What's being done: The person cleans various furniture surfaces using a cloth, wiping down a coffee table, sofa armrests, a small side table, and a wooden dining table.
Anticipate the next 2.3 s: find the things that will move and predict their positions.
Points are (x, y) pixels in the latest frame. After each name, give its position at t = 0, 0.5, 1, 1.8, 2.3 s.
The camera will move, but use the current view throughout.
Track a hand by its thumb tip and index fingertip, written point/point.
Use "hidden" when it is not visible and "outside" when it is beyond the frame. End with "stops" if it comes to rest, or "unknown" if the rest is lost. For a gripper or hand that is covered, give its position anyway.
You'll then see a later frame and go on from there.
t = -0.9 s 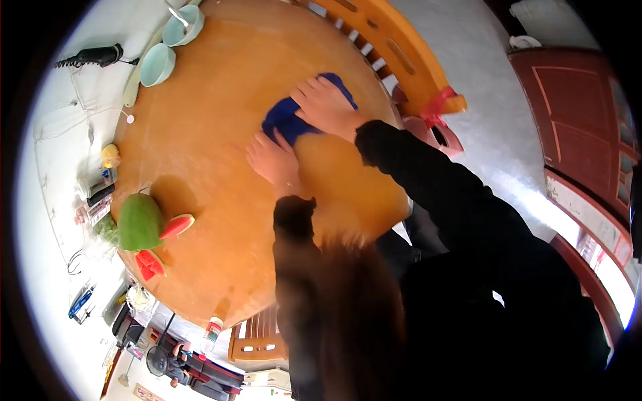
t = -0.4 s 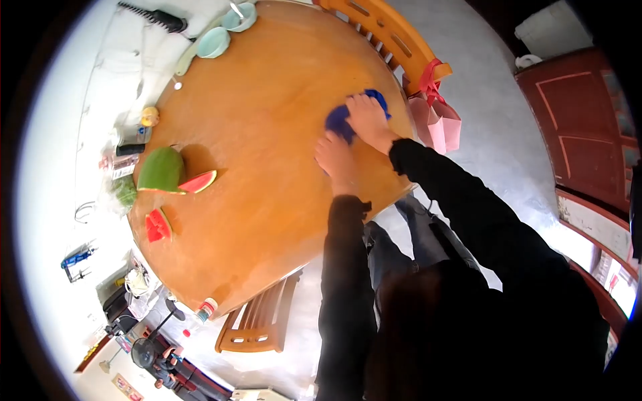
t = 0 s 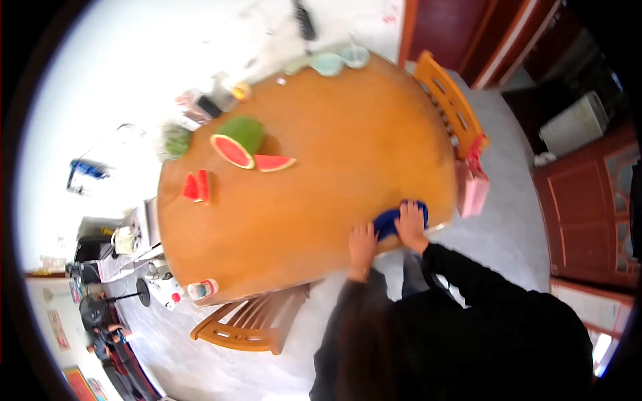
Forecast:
dark blue cloth: (397, 221) (333, 257) (426, 221) (408, 192) (308, 211)
left hand: (377, 232)/(370, 226) (320, 272)/(311, 272) (408, 228)/(401, 222) (379, 183)/(381, 174) (304, 239)/(289, 234)
right hand: (396, 219)/(402, 204) (334, 260)/(329, 246) (430, 223)/(431, 210) (414, 193)/(417, 183) (316, 206)/(308, 197)

